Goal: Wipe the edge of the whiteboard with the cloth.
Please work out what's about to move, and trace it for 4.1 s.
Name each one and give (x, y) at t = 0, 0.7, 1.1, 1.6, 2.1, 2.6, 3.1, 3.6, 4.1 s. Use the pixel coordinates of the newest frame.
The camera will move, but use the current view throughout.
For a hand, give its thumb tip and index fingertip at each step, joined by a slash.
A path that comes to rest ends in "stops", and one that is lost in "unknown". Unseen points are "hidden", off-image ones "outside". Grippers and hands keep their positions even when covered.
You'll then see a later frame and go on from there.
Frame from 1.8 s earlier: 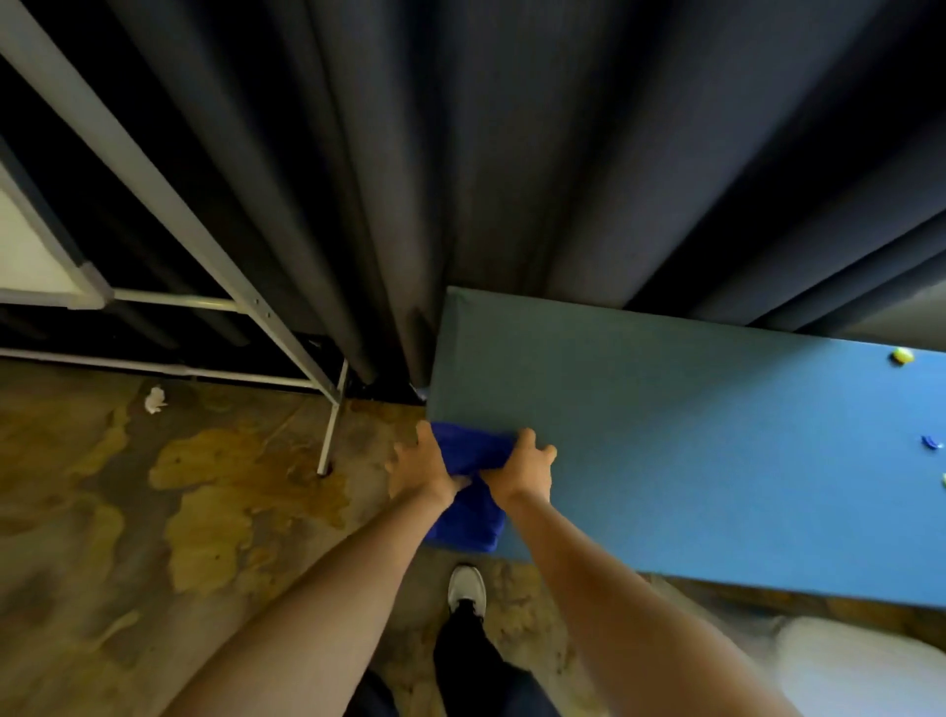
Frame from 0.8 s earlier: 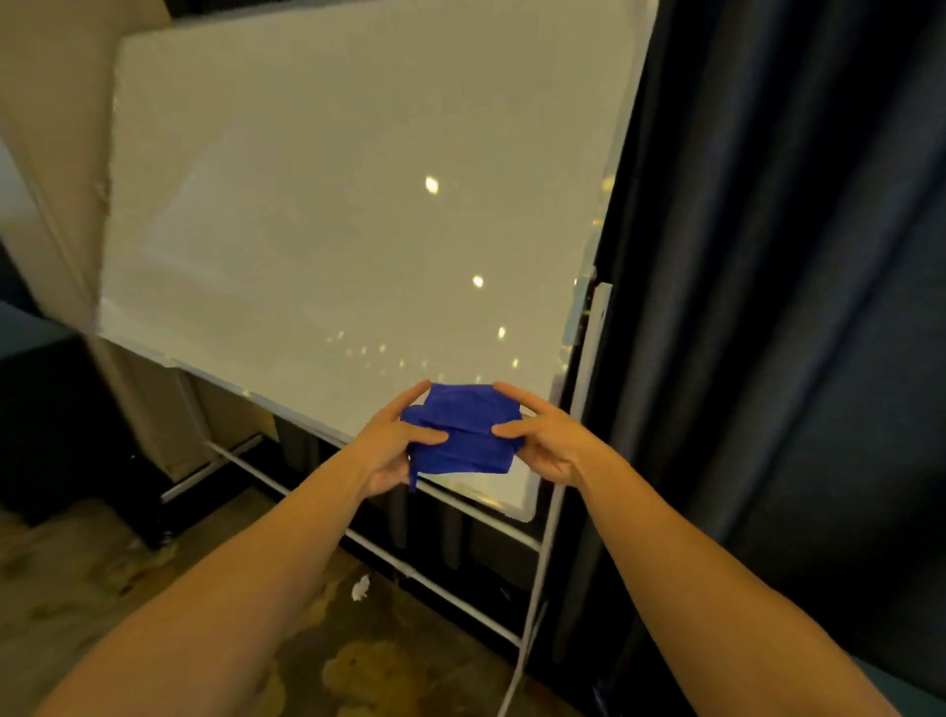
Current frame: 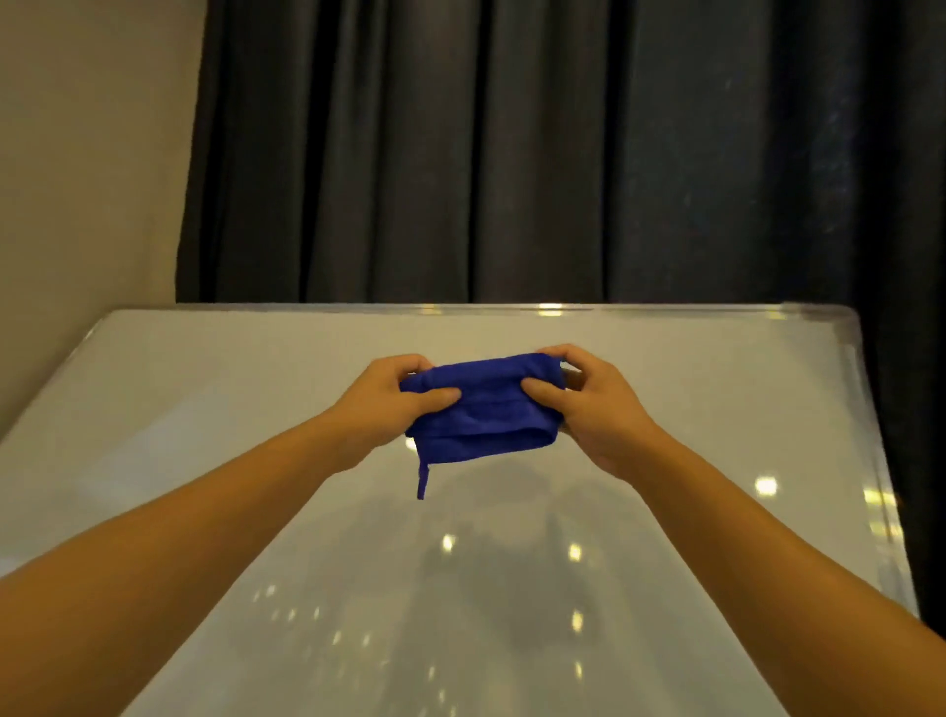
blue cloth: (485, 407) (449, 277) (463, 291) (520, 296) (605, 294) (677, 297) (737, 286) (786, 275) (785, 317)
left hand: (457, 391)/(449, 389) (452, 282)/(449, 274) (438, 326)/(434, 292) (443, 334)/(431, 290) (500, 325)/(476, 280) (600, 340)/(571, 281) (643, 362)/(619, 293) (637, 362)/(616, 296) (647, 370)/(624, 304)
right hand: (523, 380)/(527, 362) (447, 296)/(447, 261) (456, 327)/(488, 279) (515, 321)/(538, 285) (581, 318)/(608, 283) (639, 326)/(679, 287) (705, 309)/(759, 272) (842, 281)/(836, 293) (797, 337)/(834, 303)

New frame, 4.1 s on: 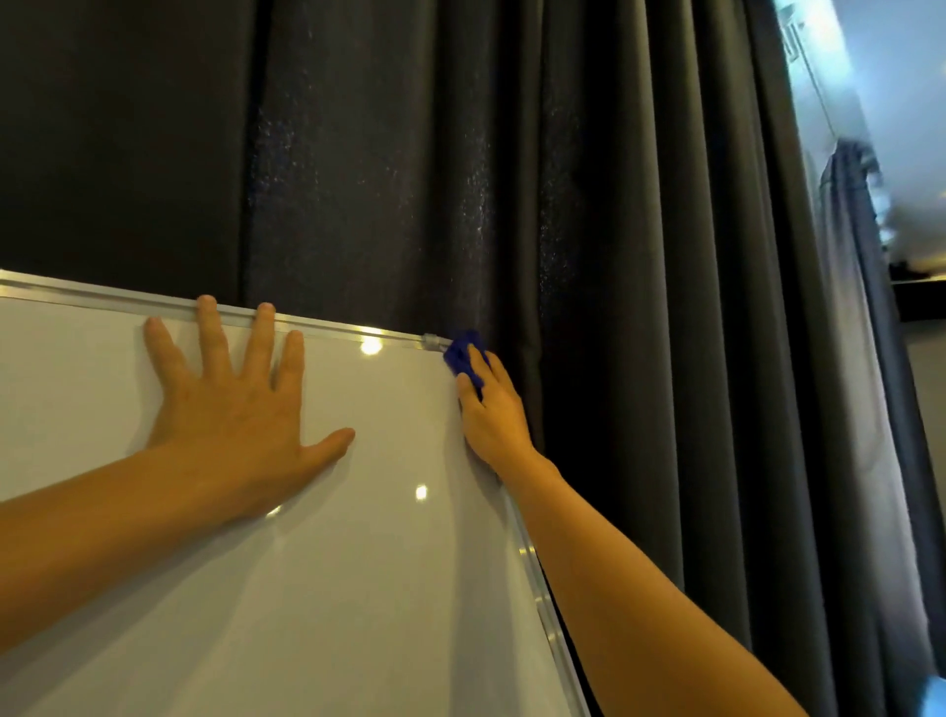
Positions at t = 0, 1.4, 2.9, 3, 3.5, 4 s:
blue cloth: (466, 359) outside outside outside outside outside
left hand: (350, 425)/(292, 321) outside outside outside outside outside
right hand: (460, 377)/(475, 348) outside outside outside outside outside

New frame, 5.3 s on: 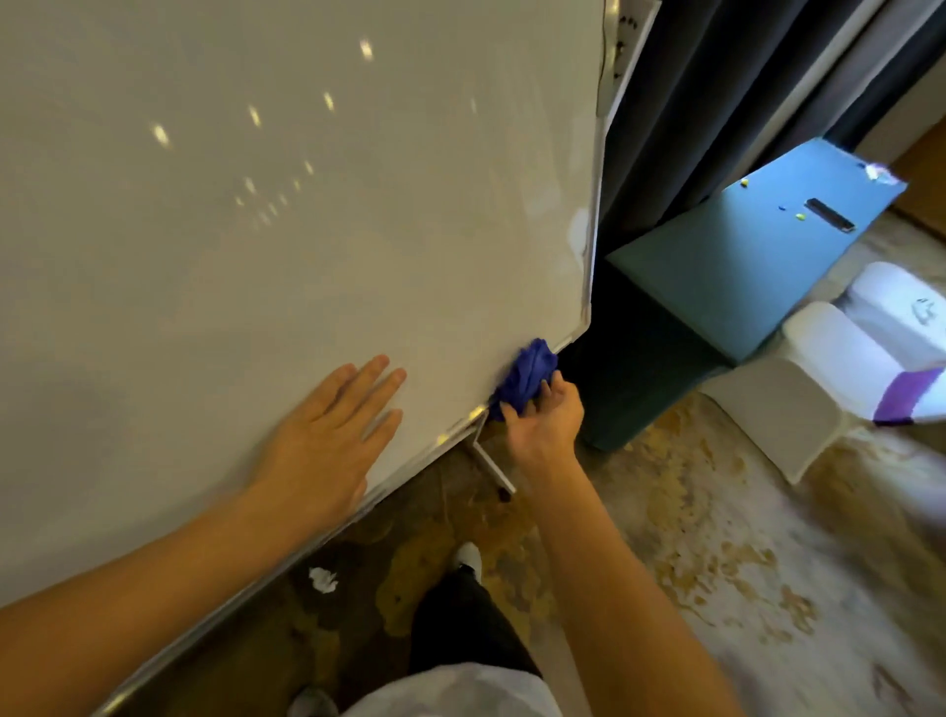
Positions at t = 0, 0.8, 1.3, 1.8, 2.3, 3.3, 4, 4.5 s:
blue cloth: (525, 377) (504, 373) (543, 349) (449, 427) (487, 420) (232, 619) outside outside
left hand: (380, 458)/(409, 392) (495, 395)/(454, 337) (507, 357)/(465, 358) (562, 305)/(531, 367) (519, 287)/(507, 360) (302, 430)/(329, 498) outside outside
right hand: (537, 378)/(541, 364) (559, 412)/(515, 398) (587, 351)/(549, 370) (486, 412)/(458, 451) (520, 388)/(501, 421) (287, 586)/(271, 615) outside outside

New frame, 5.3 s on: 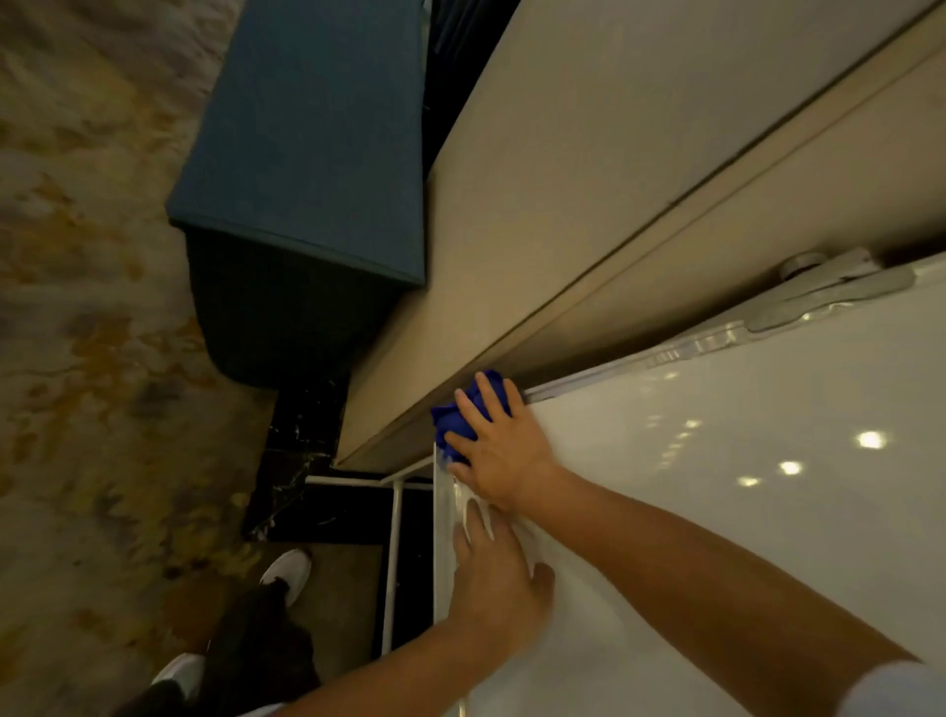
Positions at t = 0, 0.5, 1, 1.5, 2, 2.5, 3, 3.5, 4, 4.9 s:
blue cloth: (473, 417) (655, 336) (693, 330) (657, 345) (835, 311) outside outside outside hidden hidden
left hand: (543, 552)/(496, 490) (533, 446)/(501, 404) (589, 402)/(556, 399) (571, 404)/(553, 401) (727, 429)/(769, 321) (872, 398)/(898, 330) outside outside outside unknown
right hand: (445, 462)/(442, 425) (607, 363)/(628, 334) (630, 358)/(662, 330) (587, 373)/(626, 337) (738, 324)/(795, 286) outside outside outside unknown

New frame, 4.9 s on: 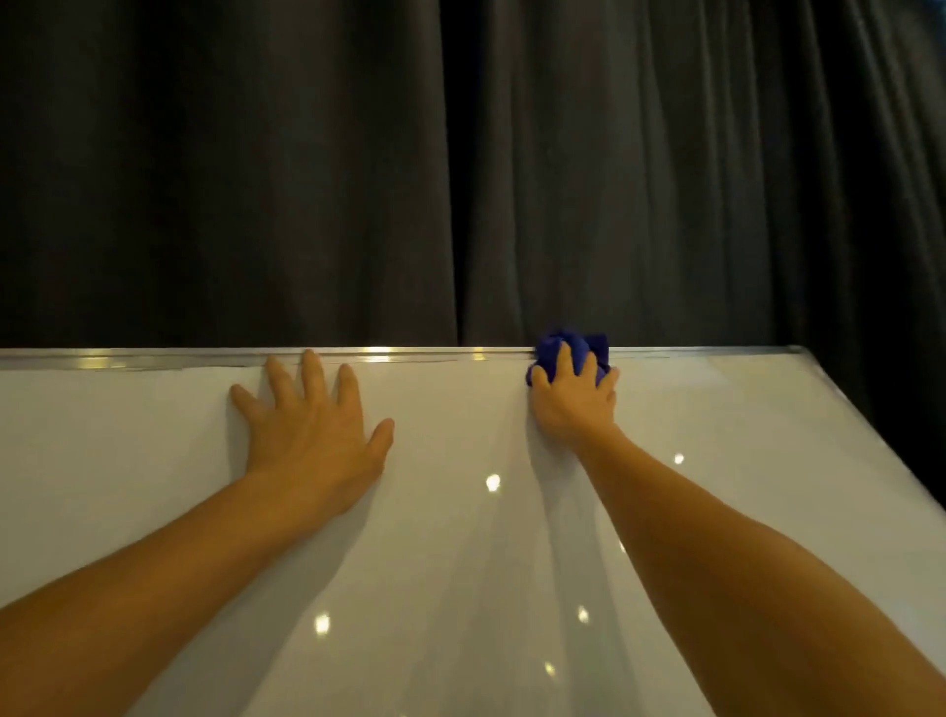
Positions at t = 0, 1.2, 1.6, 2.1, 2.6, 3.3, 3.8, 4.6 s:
blue cloth: (571, 361) (707, 350) (779, 348) (789, 355) (859, 412) outside outside outside
left hand: (393, 415)/(344, 355) (701, 388)/(649, 345) (778, 389)/(731, 351) (814, 397)/(764, 361) (876, 435)/(828, 398) outside outside outside
right hand: (540, 367)/(564, 342) (704, 375)/(692, 342) (769, 368)/(761, 340) (791, 378)/(778, 352) (867, 426)/(852, 408) outside outside outside

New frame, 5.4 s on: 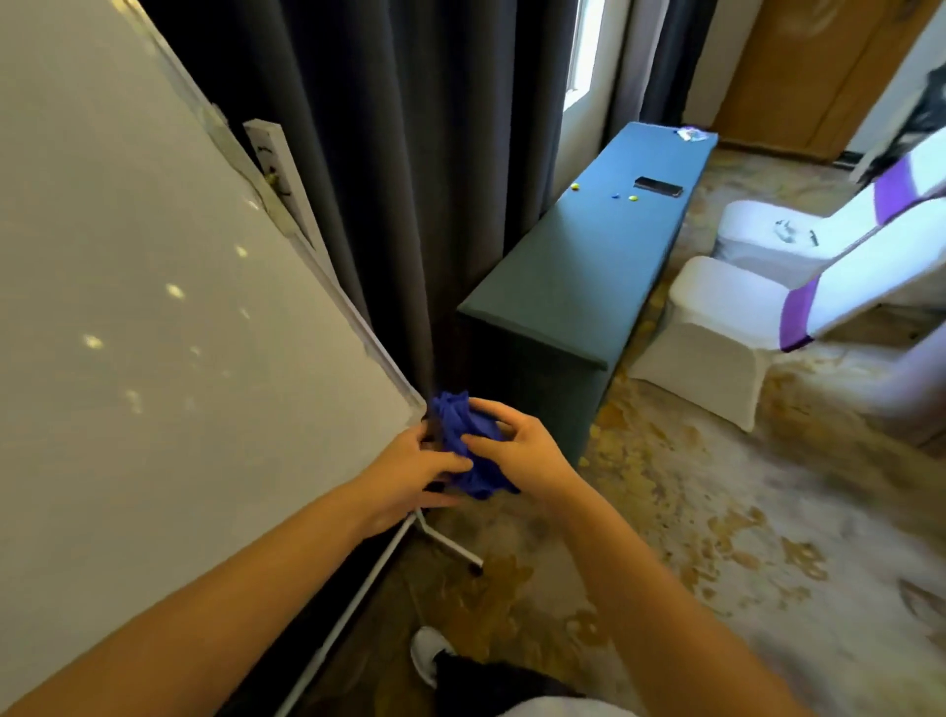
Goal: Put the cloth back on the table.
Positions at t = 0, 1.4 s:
blue cloth: (470, 444) (610, 308)
left hand: (473, 464)/(465, 423) (577, 303)/(582, 301)
right hand: (464, 440)/(464, 399) (634, 290)/(624, 288)

